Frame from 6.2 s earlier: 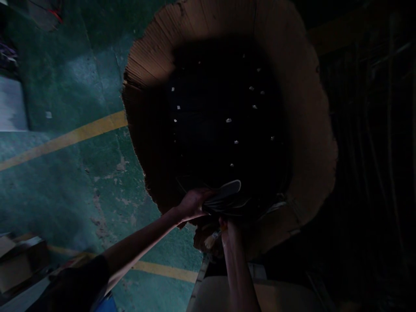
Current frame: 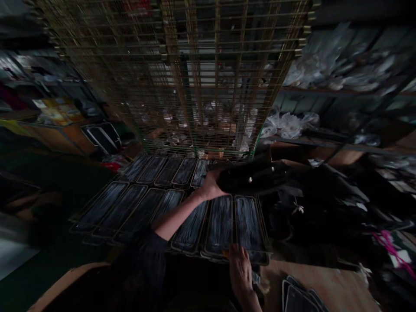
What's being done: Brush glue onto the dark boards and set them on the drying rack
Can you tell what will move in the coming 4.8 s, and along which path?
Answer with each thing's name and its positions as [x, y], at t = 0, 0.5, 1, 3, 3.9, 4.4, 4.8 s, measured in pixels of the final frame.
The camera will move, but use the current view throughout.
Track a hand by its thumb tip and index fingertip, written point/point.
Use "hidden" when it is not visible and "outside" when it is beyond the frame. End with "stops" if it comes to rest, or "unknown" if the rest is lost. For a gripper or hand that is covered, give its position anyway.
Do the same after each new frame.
yellow-handled brush: [226, 253] [242, 237] [256, 223] outside outside outside [283, 273]
stack of dark boards: [254, 178] [241, 225] [234, 224] [242, 227] stops
left hand: [235, 191]/[236, 176] [224, 231]/[235, 228] [209, 220]/[209, 205] [231, 252]/[221, 245] [224, 251]/[214, 242] [230, 248]/[218, 244] [222, 240]/[215, 241]
right hand: [236, 255]/[229, 249] [236, 278]/[227, 263] [261, 229]/[257, 218] outside outside unknown

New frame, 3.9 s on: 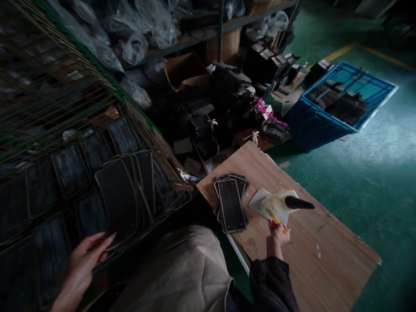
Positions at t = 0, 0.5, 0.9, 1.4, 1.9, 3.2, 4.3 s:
yellow-handled brush: [276, 221] [230, 211] [177, 199] [73, 176] [77, 241] [75, 188] [73, 175]
dark rounded board: [118, 201] [118, 201] [106, 205] [107, 206] [101, 207] [105, 203] [105, 199]
left hand: [117, 234]/[108, 234] [111, 232]/[106, 236] [93, 237]/[96, 240] [95, 239]/[97, 241] [87, 240]/[92, 240] [88, 236]/[99, 233] [90, 235]/[100, 230]

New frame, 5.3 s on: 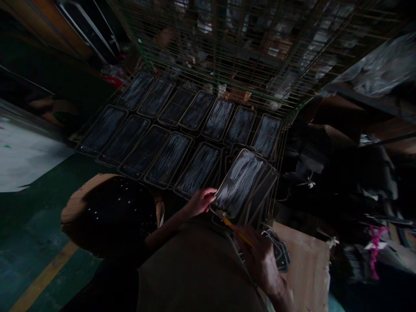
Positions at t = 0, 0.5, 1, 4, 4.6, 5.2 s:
yellow-handled brush: [237, 231] [252, 196] [242, 221] [269, 179] [256, 205] [251, 179]
dark rounded board: [239, 185] [238, 185] [237, 184] [134, 87] stops
left hand: [216, 198]/[218, 192] [217, 197]/[219, 194] [217, 197]/[218, 194] [203, 185]/[202, 186] [217, 196]/[212, 199] [215, 195]/[211, 198]
right hand: [240, 237]/[232, 227] [256, 202]/[254, 196] [245, 222]/[241, 218] [263, 198]/[263, 188] [258, 211]/[253, 202] [260, 176]/[254, 177]

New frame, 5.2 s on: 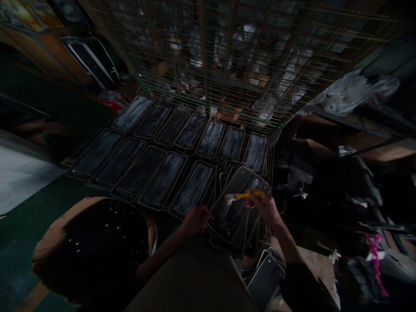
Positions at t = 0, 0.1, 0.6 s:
yellow-handled brush: [244, 196] [254, 183] [229, 224]
right hand: [252, 193]/[247, 193] [261, 182]/[257, 181] [232, 229]/[226, 223]

